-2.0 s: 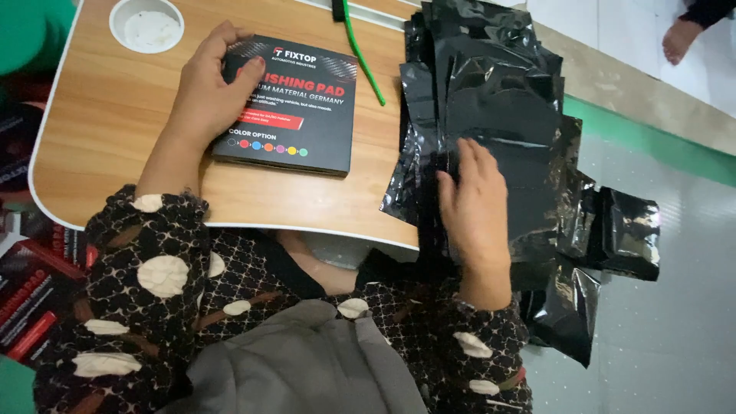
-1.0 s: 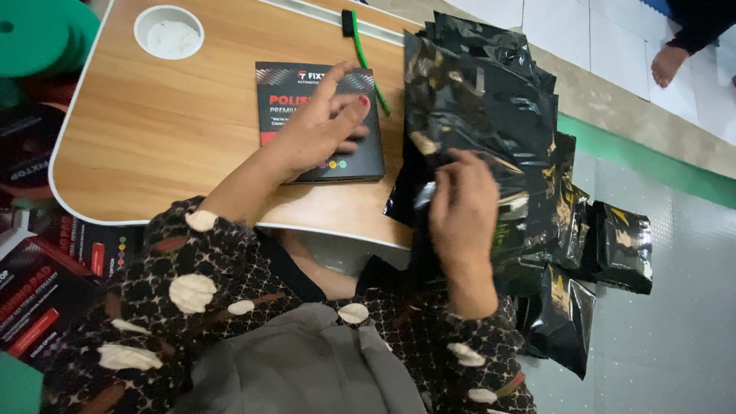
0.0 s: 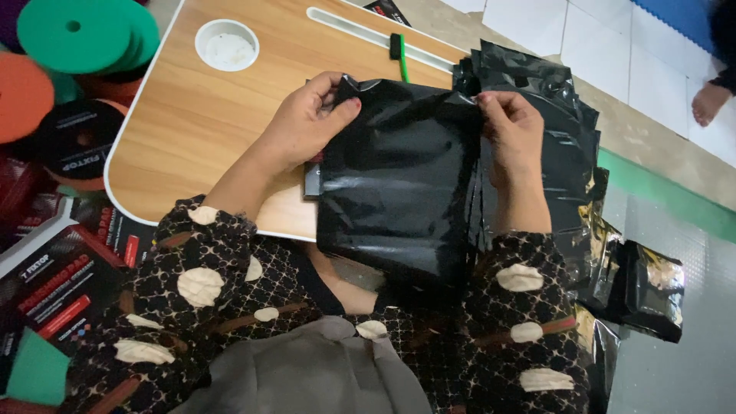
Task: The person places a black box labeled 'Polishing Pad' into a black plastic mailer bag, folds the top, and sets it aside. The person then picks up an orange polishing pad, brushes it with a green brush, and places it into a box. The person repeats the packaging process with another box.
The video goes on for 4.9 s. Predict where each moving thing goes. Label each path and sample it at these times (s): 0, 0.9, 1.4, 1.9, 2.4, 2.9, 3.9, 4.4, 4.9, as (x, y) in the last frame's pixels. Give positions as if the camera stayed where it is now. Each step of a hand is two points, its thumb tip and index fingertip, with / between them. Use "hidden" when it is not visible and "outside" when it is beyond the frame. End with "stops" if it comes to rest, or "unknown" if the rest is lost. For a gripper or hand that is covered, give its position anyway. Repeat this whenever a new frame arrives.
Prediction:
black Polishing Pad box: (313, 175) (313, 175) (313, 175) (362, 149) (422, 108) (472, 101) (495, 112) (493, 110) (434, 153)
black plastic mailer bag: (397, 184) (343, 143) (311, 122) (274, 100) (258, 95) (278, 89) (281, 82) (276, 84) (271, 80)
left hand: (355, 104)/(359, 91) (281, 33)/(285, 19) unknown
right hand: (485, 96)/(482, 99) (477, 66)/(482, 53) (397, 124)/(421, 108) (418, 121)/(410, 110) (470, 116)/(488, 90) (498, 111)/(528, 94) (503, 114)/(527, 96) (492, 113)/(524, 93) (456, 122)/(458, 98)

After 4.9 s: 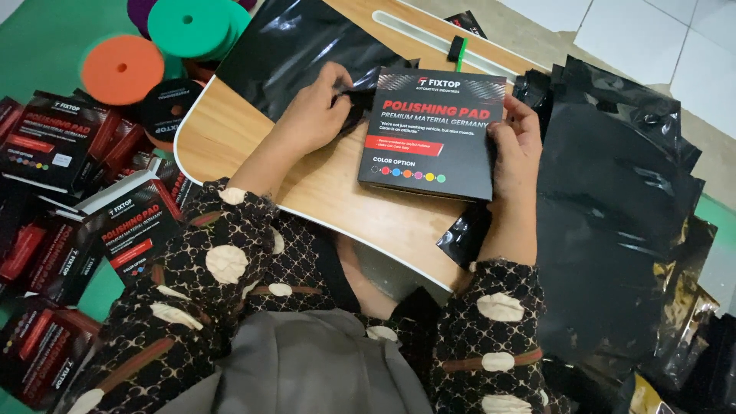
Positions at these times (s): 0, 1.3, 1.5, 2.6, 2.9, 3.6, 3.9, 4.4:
black Polishing Pad box: (434, 133) (426, 132) (430, 129) (431, 129) (439, 122) (451, 117) (453, 117) (448, 125)
black plastic mailer bag: (308, 60) (328, 50) (335, 46) (335, 56) (335, 58) (332, 65) (326, 71) (317, 86)
left hand: (344, 98)/(347, 90) (339, 122)/(372, 79) (350, 124)/(375, 77) (364, 139)/(388, 102) (359, 138)/(390, 97) (372, 147)/(399, 88) (373, 152)/(407, 95) (380, 158)/(421, 120)
right hand: (496, 126)/(504, 102) (488, 130)/(492, 105) (491, 129)/(496, 102) (496, 126)/(501, 104) (503, 127)/(514, 105) (510, 129)/(524, 110) (502, 128)/(519, 107) (495, 130)/(518, 107)

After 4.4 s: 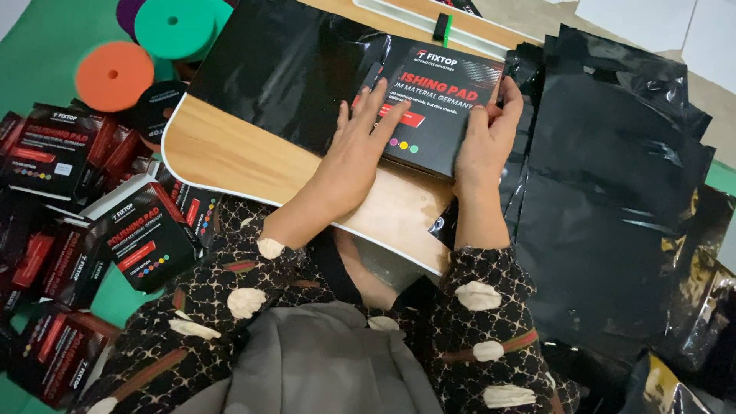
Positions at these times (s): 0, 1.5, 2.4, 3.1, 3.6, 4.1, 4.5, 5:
black Polishing Pad box: (435, 106) (378, 141) (369, 137) (371, 129) (372, 137) (372, 146) (369, 150) (362, 151)
black plastic mailer bag: (293, 75) (347, 36) (358, 36) (354, 30) (332, 35) (321, 41) (314, 46) (321, 45)
left hand: (365, 145)/(403, 102) (412, 79)/(403, 73) (306, 97)/(287, 64) (321, 109)/(304, 81) (308, 119)/(303, 96) (320, 137)/(308, 125) (315, 141)/(304, 135) (308, 135)/(301, 133)
right hand: (484, 108)/(507, 81) (425, 119)/(453, 131) (415, 126)/(425, 91) (415, 121)/(428, 88) (413, 129)/(427, 92) (419, 129)/(427, 93) (415, 130)/(420, 96) (405, 132)/(414, 97)

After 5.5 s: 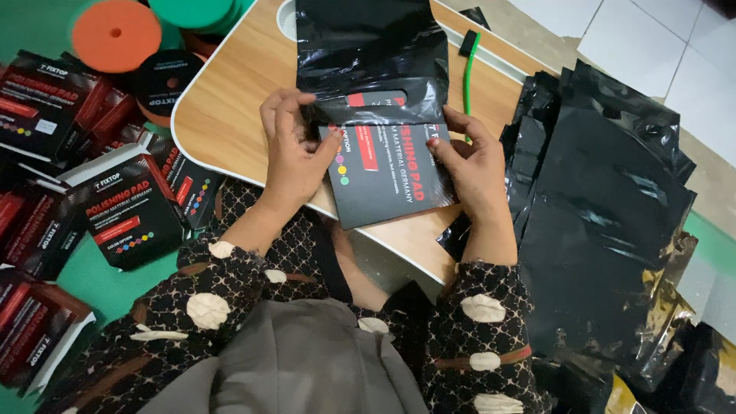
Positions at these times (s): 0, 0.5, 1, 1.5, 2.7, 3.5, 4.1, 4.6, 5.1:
black Polishing Pad box: (385, 155) (394, 148) (395, 147) (392, 145) (386, 144) (378, 138) (372, 135) (372, 126) (369, 126)
black plastic mailer bag: (370, 46) (377, 43) (376, 41) (365, 41) (365, 43) (354, 46) (358, 44) (354, 42) (351, 41)
left hand: (334, 133)/(313, 102) (356, 183)/(319, 90) (361, 178)/(329, 106) (353, 168)/(311, 109) (344, 232)/(324, 104) (339, 223)/(311, 105) (337, 221)/(309, 107) (338, 204)/(310, 109) (346, 207)/(312, 109)
right hand: (429, 143)/(444, 110) (443, 134)/(451, 113) (445, 134)/(460, 105) (444, 131)/(457, 106) (440, 211)/(454, 105) (431, 204)/(444, 112) (423, 207)/(441, 109) (410, 195)/(441, 100) (408, 198)/(435, 106)

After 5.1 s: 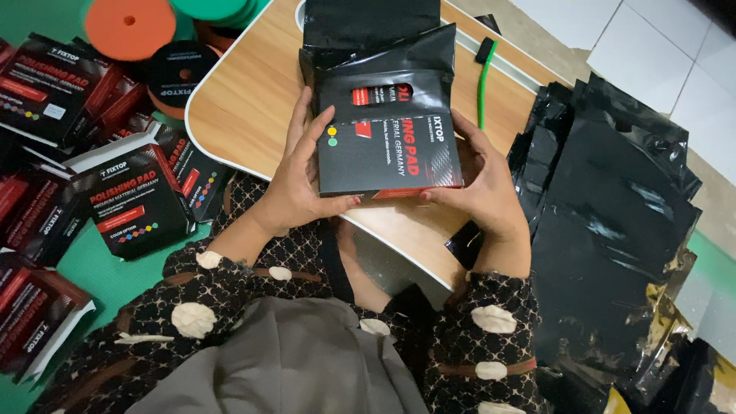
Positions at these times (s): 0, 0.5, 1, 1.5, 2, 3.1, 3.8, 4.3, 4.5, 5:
black Polishing Pad box: (388, 129) (387, 128) (385, 136) (416, 129) (474, 123) (437, 113) (438, 115) (451, 117) (439, 120) (416, 124)
black plastic mailer bag: (375, 44) (378, 46) (374, 46) (385, 31) (380, 39) (349, 44) (357, 47) (349, 55) (326, 69) (315, 88)
left hand: (360, 208)/(332, 109) (356, 202)/(334, 109) (367, 208)/(358, 115) (431, 193)/(445, 107) (324, 41)/outside (379, 149)/(359, 116) (369, 130)/(364, 125) (399, 160)/(392, 158) (409, 173)/(405, 171) (441, 113)/(417, 86)
right hand: (422, 203)/(454, 113) (414, 201)/(457, 107) (385, 212)/(409, 131) (412, 185)/(436, 116) (501, 150)/(502, 121) (470, 136)/(478, 133) (474, 130)/(481, 133) (487, 130)/(490, 129) (484, 130)/(500, 126) (470, 137)/(492, 120)

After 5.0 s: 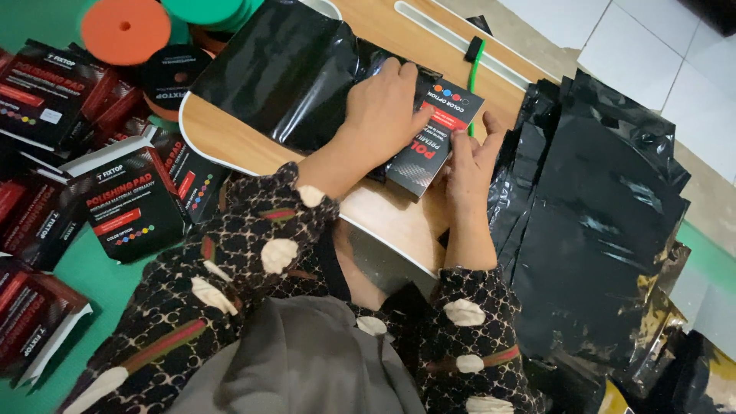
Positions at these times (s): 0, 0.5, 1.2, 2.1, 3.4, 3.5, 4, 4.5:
black Polishing Pad box: (408, 121) (383, 118) (336, 143) (345, 103) hidden hidden hidden hidden
black plastic mailer bag: (308, 86) (324, 78) (307, 96) (343, 82) (336, 80) stops
left hand: (432, 109)/(408, 83) (415, 102)/(416, 100) (348, 234)/(343, 156) (305, 162)/(323, 145) (348, 247)/(347, 218) (351, 244)/(349, 216) (355, 256)/(355, 224) (341, 262)/(352, 244)
right hand: (461, 132)/(482, 115) (425, 145)/(460, 113) (387, 185)/(399, 131) (405, 169)/(405, 157) (341, 204)/(342, 165) (337, 195)/(345, 172) (334, 165)/(347, 174) (332, 185)/(346, 177)

